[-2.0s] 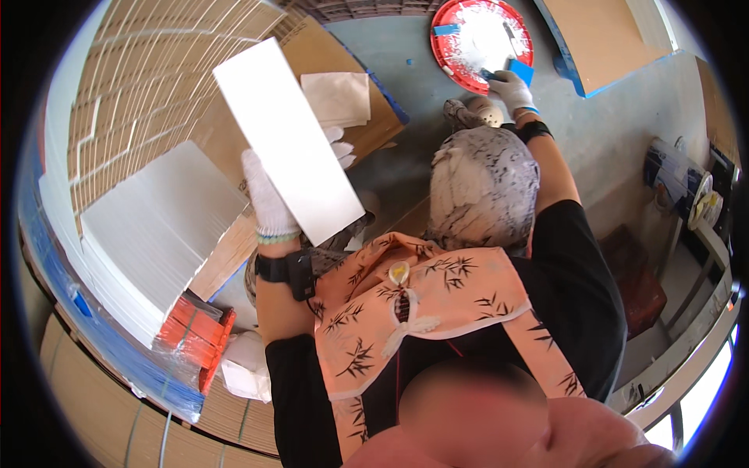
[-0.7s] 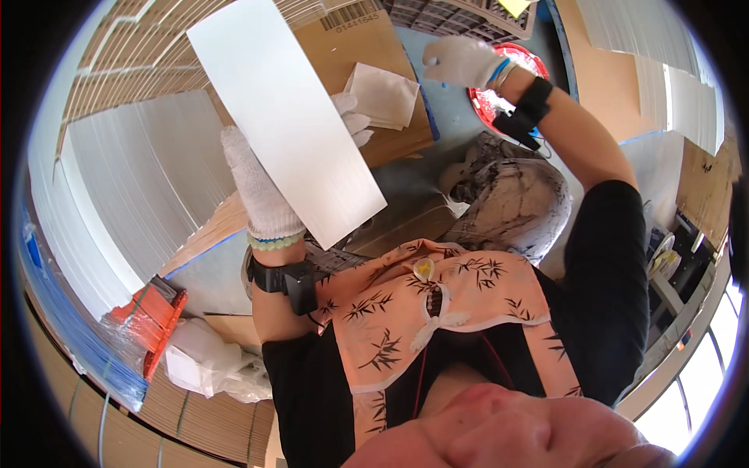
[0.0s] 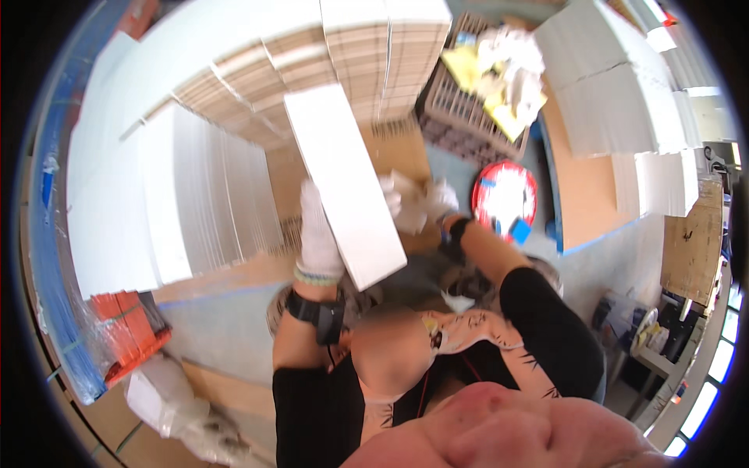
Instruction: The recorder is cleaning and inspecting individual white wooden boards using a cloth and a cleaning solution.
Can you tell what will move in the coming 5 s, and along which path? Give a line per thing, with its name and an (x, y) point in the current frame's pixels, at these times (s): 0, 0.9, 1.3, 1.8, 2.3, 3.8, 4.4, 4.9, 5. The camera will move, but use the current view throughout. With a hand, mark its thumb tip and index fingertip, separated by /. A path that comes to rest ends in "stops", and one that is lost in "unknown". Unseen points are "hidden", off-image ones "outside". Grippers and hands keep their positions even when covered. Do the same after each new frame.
white wooden board: (344, 185) (369, 265) (362, 294) (376, 296) (360, 290) (315, 277) (232, 276) (278, 277) (279, 276)
folded off-white cloth: (408, 201) (384, 194) (389, 177) (416, 146) (394, 187) (359, 224) (437, 288) (398, 229) (398, 232)
left hand: (328, 173)/(369, 174) (343, 253)/(400, 233) (324, 280)/(387, 256) (343, 286)/(395, 271) (330, 283)/(371, 255) (306, 288)/(348, 267) (200, 299)/(252, 231) (231, 288)/(307, 230) (236, 287)/(308, 236)
right hand: (417, 196)/(426, 189) (382, 327)/(368, 328) (370, 327)/(353, 314) (379, 301)/(365, 281) (353, 333)/(338, 321) (340, 351)/(321, 349) (414, 311)/(413, 298) (360, 305)/(349, 278) (350, 299)/(348, 271)

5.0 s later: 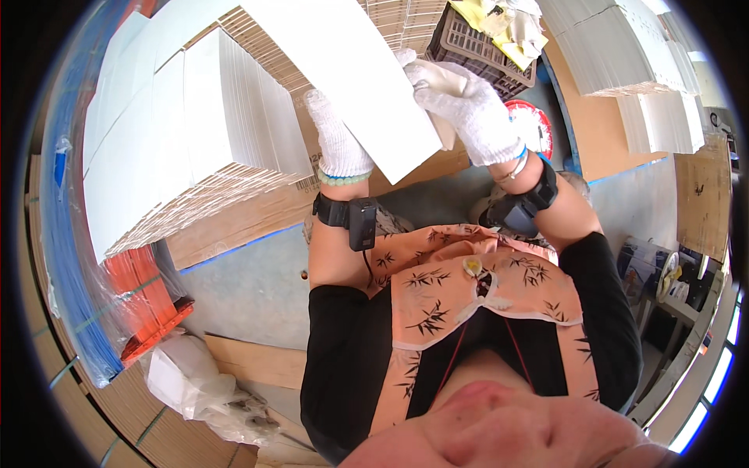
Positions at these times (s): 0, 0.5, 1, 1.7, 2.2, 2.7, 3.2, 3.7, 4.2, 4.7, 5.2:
white wooden board: (353, 76) (376, 79) (415, 105) (394, 84) (417, 71) (411, 65) (410, 57) (399, 43) (399, 50) (413, 51) (424, 44)
folded off-white cloth: (439, 108) (454, 117) (425, 47) (473, 62) (444, 30) (432, 38) (429, 26) (423, 28) (419, 28) (434, 34) (444, 32)
left hand: (313, 76)/(381, 48) (345, 74)/(412, 55) (386, 91)/(422, 83) (354, 67)/(425, 62) (400, 58)/(416, 55) (384, 53)/(404, 50) (384, 47)/(398, 44) (375, 31)/(390, 30) (385, 44)/(392, 51) (396, 40)/(401, 43) (411, 29)/(409, 38)
right hand: (421, 92)/(415, 77) (447, 95)/(431, 80) (429, 76)/(408, 47) (492, 55)/(482, 44) (472, 27)/(461, 15) (449, 58)/(439, 53) (447, 50)/(437, 45) (442, 49)/(434, 52) (495, 7)/(513, 11) outside/(531, 7) (507, 1)/(527, 7)

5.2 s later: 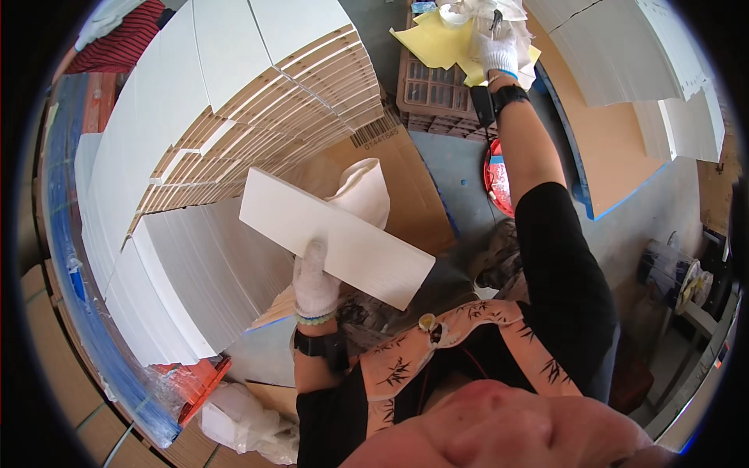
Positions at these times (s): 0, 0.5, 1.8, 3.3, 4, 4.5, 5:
white wooden board: (336, 238) (322, 283) (349, 382) (342, 361) (357, 338) (343, 297) (336, 333)
folded off-white cloth: (363, 193) (355, 247) (376, 393) hidden (398, 349) (394, 293) (381, 328)
clear plastic bottle: (496, 23) (504, 121) (318, 443) (341, 406) (374, 322) (529, 94) (483, 79)
left hand: (309, 241)/(320, 219) (289, 288)/(320, 276) (309, 376)/(342, 364) (318, 366)/(346, 349) (326, 338)/(347, 327) (319, 307)/(333, 293) (310, 341)/(338, 331)
right hand: (473, 33)/(506, 30) (496, 117)/(520, 82) (412, 397)/(331, 398) (418, 385)/(343, 382) (425, 309)/(377, 288) (516, 104)/(537, 88) (477, 90)/(508, 53)

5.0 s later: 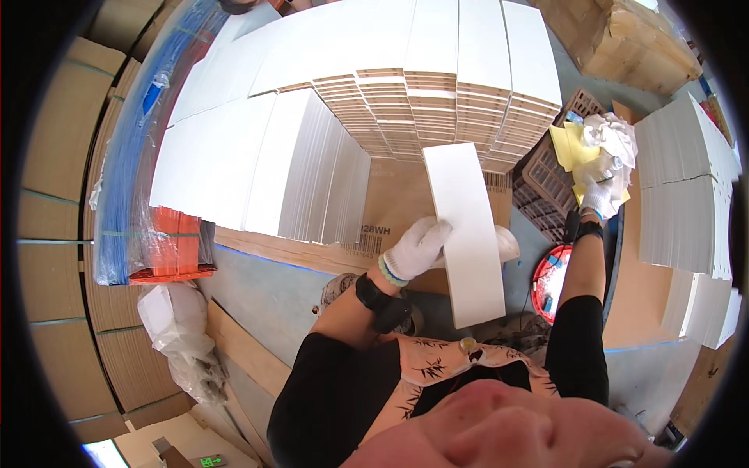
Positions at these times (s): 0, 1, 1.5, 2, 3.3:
white wooden board: (467, 232) (449, 276) (453, 275) (436, 274) (436, 287)
folded off-white cloth: (506, 243) (500, 290) (536, 299) (452, 245) (445, 266)
clear plastic bottle: (597, 171) (568, 204) (568, 204) (568, 204) hidden
left hand: (447, 223)/(462, 235) (420, 257)/(448, 252) (428, 266)/(441, 257) (418, 237)/(460, 236) (419, 243)/(465, 242)
right hand: (589, 176)/(618, 164) (498, 332)/(489, 290) (539, 312)/(546, 289) (443, 279)/(450, 248) (439, 286)/(439, 271)

